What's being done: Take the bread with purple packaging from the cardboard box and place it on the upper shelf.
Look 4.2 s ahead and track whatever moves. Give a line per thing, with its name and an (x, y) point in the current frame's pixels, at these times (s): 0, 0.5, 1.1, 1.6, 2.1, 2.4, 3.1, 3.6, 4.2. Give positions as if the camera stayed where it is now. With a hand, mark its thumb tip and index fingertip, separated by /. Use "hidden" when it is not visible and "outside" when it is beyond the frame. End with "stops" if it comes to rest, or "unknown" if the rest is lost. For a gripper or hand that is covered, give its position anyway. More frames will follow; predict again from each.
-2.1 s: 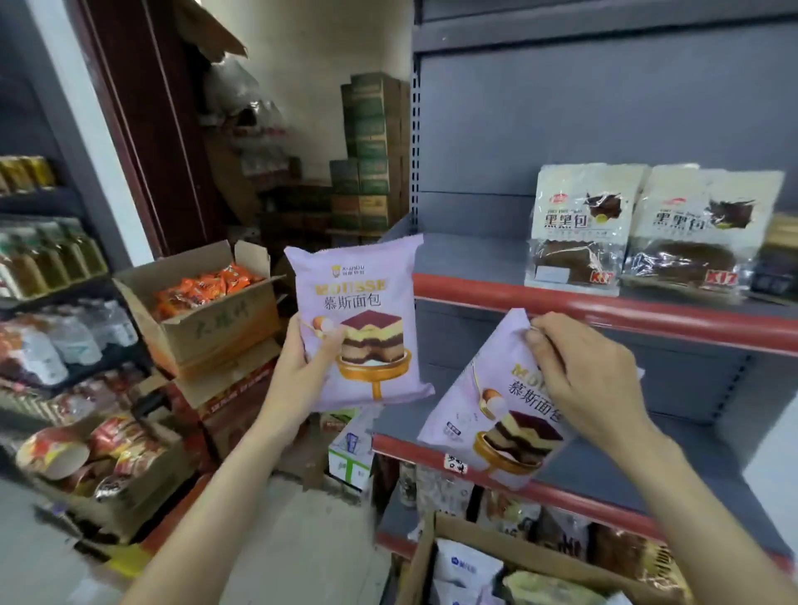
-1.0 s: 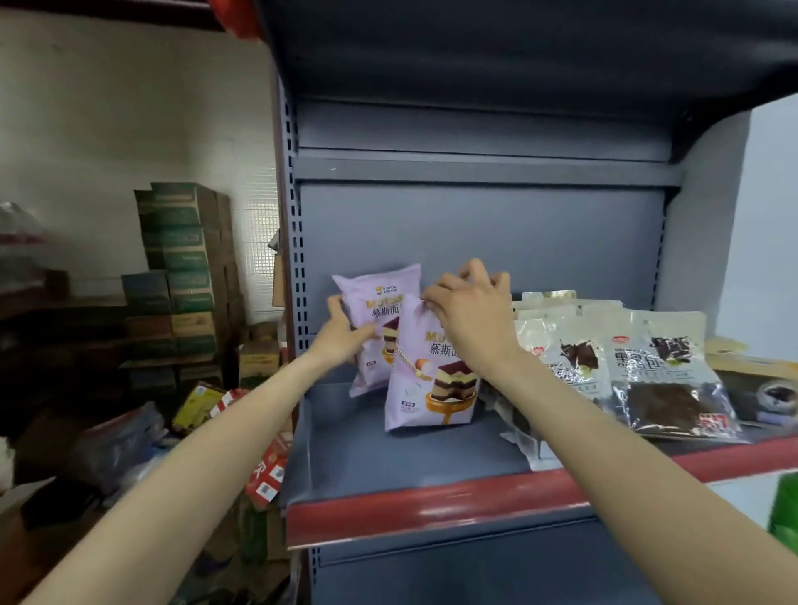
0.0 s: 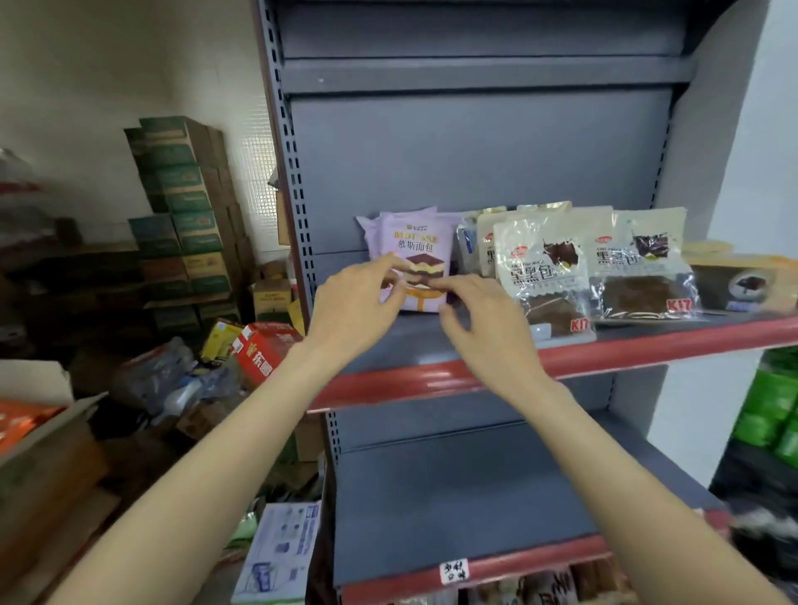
purple mousse bread packet: hidden outside outside outside outside outside outside (425, 254) (381, 252)
purple mousse bread packet: hidden outside outside outside outside outside outside (646, 353) (457, 239)
left hand: (400, 274)/(406, 261) outside outside outside outside outside outside/(445, 601) (399, 215)/(383, 209) (357, 204)/(363, 209)
right hand: (442, 302)/(429, 280) outside outside outside outside outside (653, 539)/(626, 534) (630, 240)/(622, 240) (483, 149)/(471, 159)

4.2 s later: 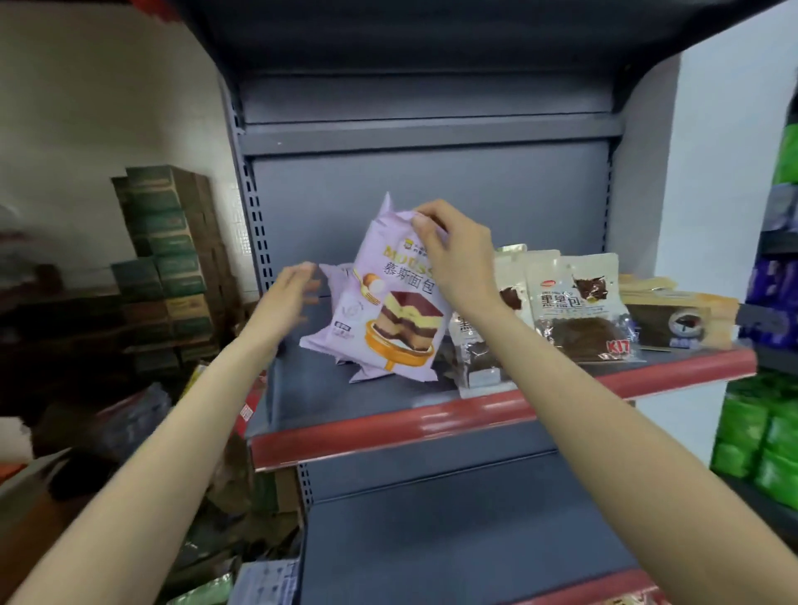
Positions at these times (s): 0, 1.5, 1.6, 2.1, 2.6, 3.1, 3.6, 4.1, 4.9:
purple mousse bread packet: (393, 299) hidden hidden hidden hidden hidden hidden (355, 327) (355, 327)
purple mousse bread packet: outside outside outside outside outside outside (448, 393) (403, 332) (418, 334)
white chocolate bread packet: outside outside outside outside outside outside (251, 561) (203, 459) (264, 271)
left hand: (310, 262)/(320, 265) outside outside outside outside outside (158, 484)/(171, 513) (114, 387)/(135, 397) (195, 229)/(215, 225)
right hand: (419, 213)/(411, 221) outside outside outside outside outside (505, 304)/(495, 293) (427, 284)/(408, 267) (303, 311)/(261, 237)

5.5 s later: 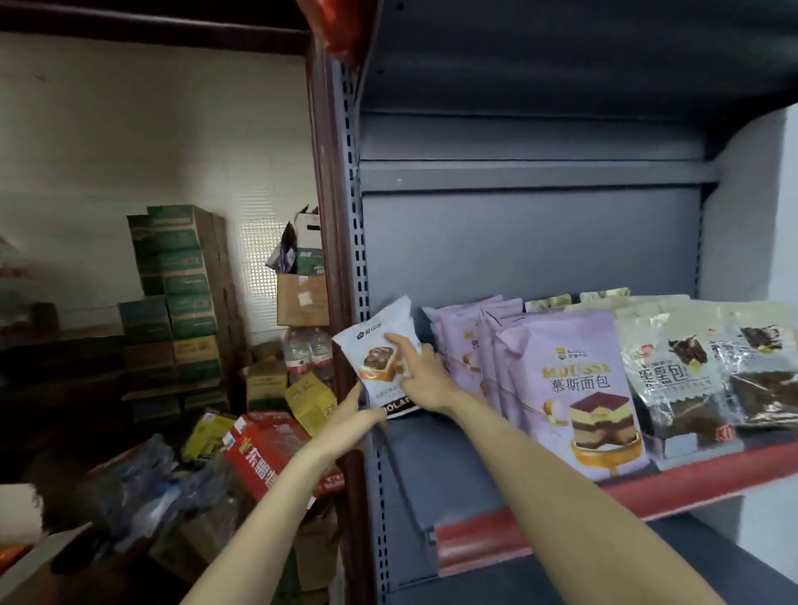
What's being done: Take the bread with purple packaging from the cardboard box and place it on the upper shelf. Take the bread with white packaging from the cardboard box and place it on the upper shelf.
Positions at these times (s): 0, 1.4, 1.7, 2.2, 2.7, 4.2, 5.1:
white chocolate bread packet: outside outside outside outside outside (426, 436) (366, 369)
white chocolate bread packet: outside outside outside outside outside (670, 545) (429, 371)
left hand: (393, 415)/(384, 377) outside outside outside outside (384, 406)/(362, 361) (367, 354)/(372, 346)
right hand: (408, 376)/(385, 335) outside outside outside outside (714, 524)/(760, 444) (463, 364)/(482, 303)

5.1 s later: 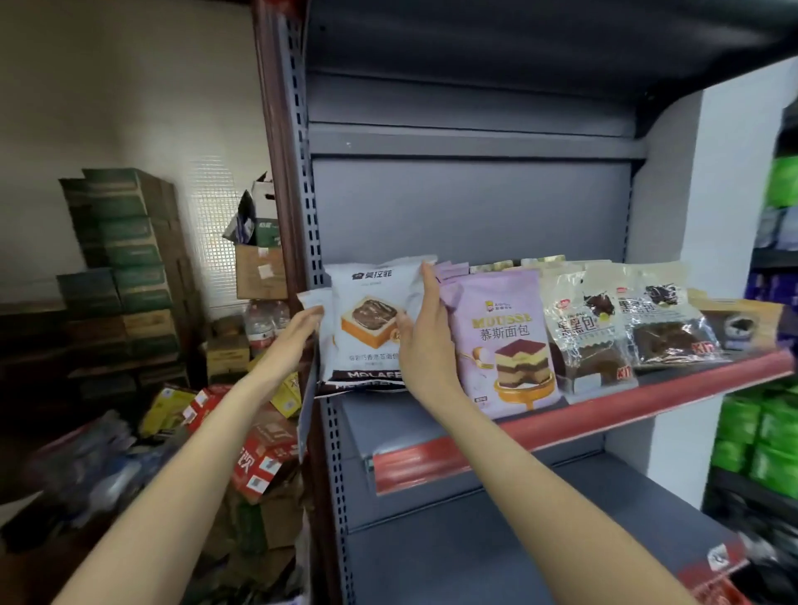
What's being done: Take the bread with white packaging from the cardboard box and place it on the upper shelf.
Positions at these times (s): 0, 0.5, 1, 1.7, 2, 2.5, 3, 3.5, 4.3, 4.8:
white chocolate bread packet: (374, 323) (374, 355) (391, 366) (391, 366) (391, 366) (391, 366) (391, 366) (391, 366) hidden hidden
white and blue Molafei bread packet: outside outside outside outside outside outside outside outside (386, 341) (351, 433)
white and blue Molafei bread packet: outside outside outside outside outside outside outside outside (517, 372) (389, 361)
left hand: (319, 311)/(325, 306) (307, 330)/(319, 324) (517, 594)/(513, 591) outside outside outside outside outside (366, 282)/(346, 289) (328, 353)/(316, 350)
right hand: (405, 316)/(423, 260) (402, 371)/(381, 333) outside outside outside outside outside outside (552, 328)/(573, 284) (414, 332)/(409, 288)

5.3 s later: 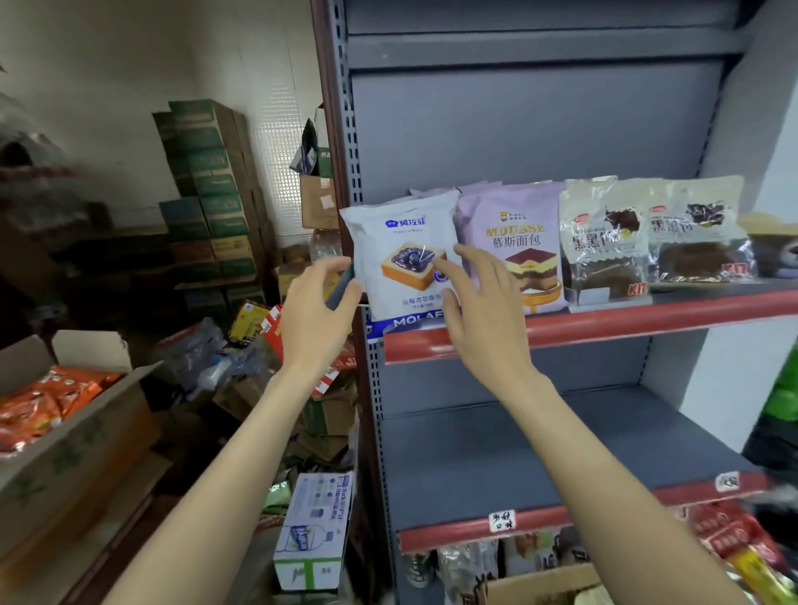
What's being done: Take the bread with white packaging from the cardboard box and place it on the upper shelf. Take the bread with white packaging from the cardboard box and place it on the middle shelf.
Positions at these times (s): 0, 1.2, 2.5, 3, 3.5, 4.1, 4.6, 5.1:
white XianDu toast packet: outside outside outside (607, 583) (458, 428) (412, 418) (385, 398) (403, 372)
white XianDu toast packet: outside outside outside outside (543, 437) (470, 428) (425, 400) (423, 389)
left hand: (355, 275)/(349, 256) outside outside (583, 598)/(548, 566) (439, 438)/(418, 418) (413, 434)/(390, 411) (383, 402)/(370, 387) (470, 459)/(467, 454)
right hand: (452, 291)/(442, 260) outside outside (718, 596)/(705, 597) (554, 395)/(548, 397) (461, 441)/(472, 389) (429, 403)/(448, 372) (502, 468)/(493, 454)

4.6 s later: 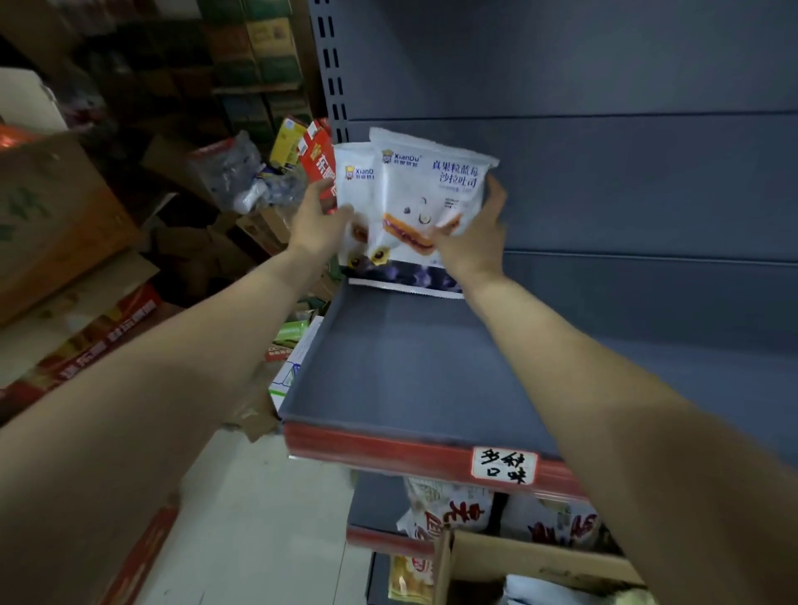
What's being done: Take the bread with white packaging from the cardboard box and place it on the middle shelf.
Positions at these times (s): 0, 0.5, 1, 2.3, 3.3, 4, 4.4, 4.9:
white XianDu toast packet: (355, 206) (389, 154) stops
white XianDu toast packet: (421, 215) (410, 183) stops
white XianDu toast packet: outside outside outside outside (396, 300) (337, 259) (332, 257) (330, 261)
white and light blue toast packet: outside outside outside outside outside (433, 280) (432, 287) (422, 306)
left hand: (350, 212)/(337, 183) (456, 331)/(459, 320) outside outside (361, 340)/(334, 290) (330, 261)/(308, 246) (349, 313)/(314, 268) (361, 421)/(363, 385)
right hand: (430, 224)/(485, 171) (535, 371)/(524, 334) outside outside outside (414, 245)/(397, 194) (453, 361)/(474, 284) outside/(574, 548)

